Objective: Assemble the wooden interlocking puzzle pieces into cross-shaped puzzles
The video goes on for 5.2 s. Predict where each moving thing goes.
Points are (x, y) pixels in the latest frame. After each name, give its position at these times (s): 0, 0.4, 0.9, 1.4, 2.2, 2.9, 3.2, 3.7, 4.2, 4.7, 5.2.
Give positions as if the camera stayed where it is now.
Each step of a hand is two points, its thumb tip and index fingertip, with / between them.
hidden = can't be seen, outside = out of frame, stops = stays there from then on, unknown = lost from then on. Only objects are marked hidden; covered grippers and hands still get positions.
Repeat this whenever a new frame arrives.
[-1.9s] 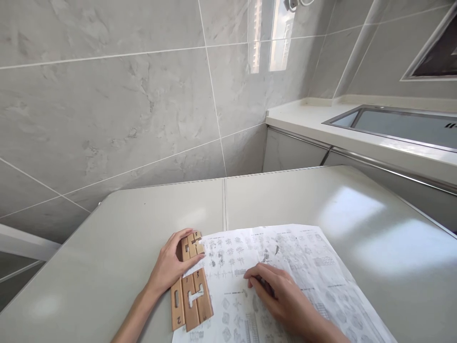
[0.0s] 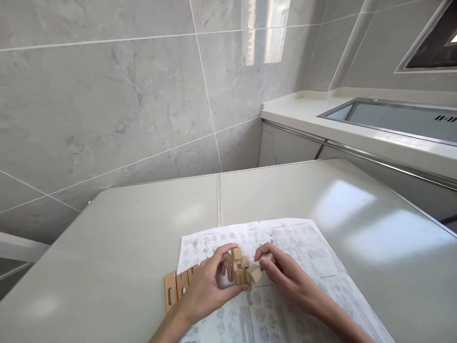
small notched light wooden block: (237, 264) (237, 266) (243, 278) (239, 271) (231, 258) (233, 259) (236, 264) (239, 269) (239, 273) stops
small notched wooden block marked 2: (242, 277) (242, 277) (242, 277) (242, 277) (247, 271) (242, 262) (245, 264) (246, 267) (246, 274) (245, 274) (241, 275)
small notched light wooden block: (260, 268) (247, 268) (241, 271) (238, 263) (229, 250) (231, 251) (233, 256) (235, 262) (236, 266) stops
left hand: (247, 289)/(239, 248) (250, 290)/(241, 251) (250, 304)/(248, 264) (249, 298)/(240, 256) (243, 276)/(229, 243) (243, 277)/(232, 244) (247, 283)/(238, 249) (248, 291)/(241, 254) (251, 297)/(243, 258) (247, 295)/(242, 262) (248, 298)/(240, 261)
right hand: (260, 256)/(256, 266) (253, 268)/(252, 270) (249, 267)/(252, 277) (254, 258)/(251, 263) (248, 275)/(246, 270) (254, 268)/(241, 264) (252, 272)/(243, 260) (254, 274)/(243, 264) (255, 278)/(246, 273) (254, 280)/(245, 278) (252, 278)/(245, 268)

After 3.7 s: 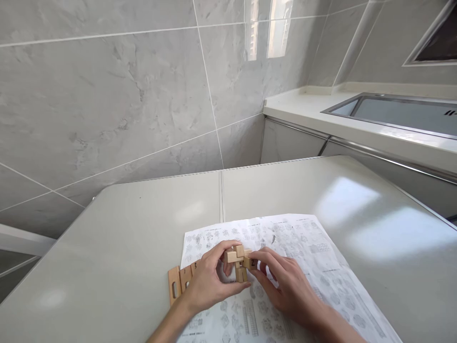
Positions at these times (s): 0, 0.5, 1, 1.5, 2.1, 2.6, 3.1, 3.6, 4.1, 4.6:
small notched light wooden block: (241, 263) (241, 268) (241, 269) (240, 269) (244, 276) (278, 223) (293, 222) (307, 221) stops
small notched wooden block marked 2: (248, 261) (248, 267) (247, 268) (243, 269) (244, 279) (281, 228) (295, 226) (307, 224) stops
small notched light wooden block: (237, 256) (238, 260) (238, 262) (239, 262) (239, 273) (279, 219) (294, 219) (310, 219) stops
flat wooden slat with oval slot, marked 2: (174, 287) (174, 287) (174, 287) (174, 287) (174, 287) (174, 287) (174, 287) (174, 287) (174, 287) (175, 308)
flat notched wooden slat marked 1: (186, 278) (186, 278) (186, 278) (186, 278) (186, 278) (186, 278) (186, 278) (186, 278) (186, 278) (187, 298)
flat notched wooden slat marked 3: (196, 267) (196, 267) (196, 267) (196, 267) (196, 267) (196, 267) (196, 267) (196, 267) (196, 267) (201, 283)
left hand: (250, 284)/(243, 249) (253, 290)/(245, 252) (249, 289)/(244, 256) (250, 291)/(242, 255) (252, 307)/(249, 261) (245, 273)/(242, 243) (243, 267)/(245, 251) (244, 267)/(248, 260) (210, 279)/(209, 255) (197, 309)/(191, 265)
right hand: (256, 268)/(245, 258) (257, 272)/(248, 267) (256, 274)/(247, 272) (254, 272)/(247, 262) (248, 270)/(263, 291) (279, 225)/(284, 246) unknown

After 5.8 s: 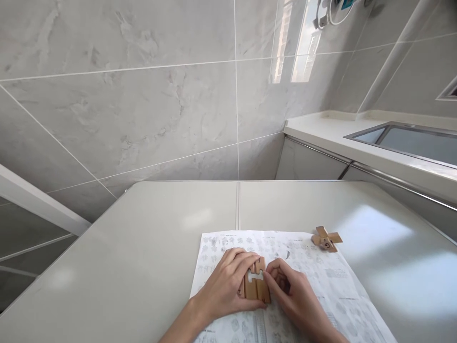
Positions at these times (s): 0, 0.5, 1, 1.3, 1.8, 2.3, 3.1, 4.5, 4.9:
flat wooden slat with oval slot, marked 2: (241, 284) (232, 274) (233, 267) (237, 266) (239, 270) (241, 277) (246, 289) (268, 259) (271, 256)
flat notched wooden slat marked 1: (251, 284) (237, 274) (237, 274) (237, 274) (237, 274) (237, 274) (237, 274) (237, 274) (247, 273)
flat notched wooden slat marked 3: (263, 281) (263, 282) (263, 283) (261, 302) (262, 308) (258, 308) (248, 286) (269, 250) (271, 249)
left hand: (267, 315)/(266, 257) (245, 306)/(242, 258) (246, 301)/(241, 247) (235, 289)/(250, 251) (233, 290)/(255, 260) (237, 311)/(259, 270) outside/(258, 271) (246, 281)/(265, 267) (250, 284)/(258, 276)
right hand: (262, 272)/(267, 283) (259, 303)/(258, 285) (259, 306)/(258, 285) outside/(254, 308) outside/(255, 318) outside/(255, 309) (261, 309)/(260, 302) (275, 266)/(277, 270) (278, 264)/(280, 268)

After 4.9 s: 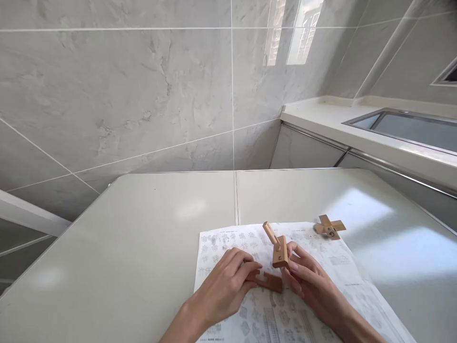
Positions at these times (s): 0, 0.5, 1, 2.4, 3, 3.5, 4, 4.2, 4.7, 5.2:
flat wooden slat with oval slot, marked 2: (280, 252) (281, 250) (279, 252) (267, 262) (263, 269) (262, 276) (261, 275) (262, 277) (268, 286) (272, 294)
flat notched wooden slat marked 1: (264, 280) (251, 272) (233, 254) (261, 274) (263, 275) (264, 276) (261, 275) (258, 278) (262, 290) (266, 299)
flat notched wooden slat marked 3: (274, 241) (275, 240) (273, 242) (260, 252) (258, 257) (260, 263) (260, 266) (260, 268) (269, 277) (273, 284)
left hand: (255, 280)/(263, 271) (255, 276)/(246, 274) (234, 248)/(240, 257) (248, 266)/(261, 265) (245, 266)/(253, 261) (248, 265)/(253, 279) (250, 263)/(253, 277) (250, 264)/(253, 279) (254, 269)/(254, 286) (259, 275)/(271, 280)
right hand: (286, 259)/(287, 262) (286, 257)/(288, 260) (285, 258)/(285, 263) (273, 269)/(269, 271) (267, 284)/(266, 283) (264, 290)/(256, 284) (264, 294)/(255, 287) (265, 295)/(258, 292) (267, 308)/(268, 331) (274, 327)/(269, 328)

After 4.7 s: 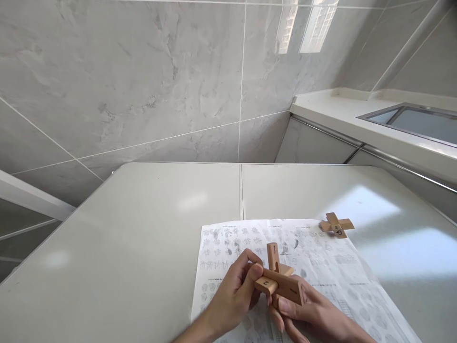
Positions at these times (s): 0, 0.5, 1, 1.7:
flat wooden slat with oval slot, marked 2: (274, 278) (278, 286) (280, 294) (269, 287)
flat notched wooden slat marked 1: (281, 285) (286, 294) (290, 302) (285, 293)
flat notched wooden slat marked 3: (275, 270) (279, 277) (281, 283) (273, 288)
left hand: (261, 261)/(259, 277) (266, 268)/(277, 273) (270, 274)/(278, 297) (266, 262)/(264, 281)
right hand: (273, 300)/(272, 322) (281, 319)/(274, 320) (282, 330)/(276, 332) (274, 323)/(264, 340)

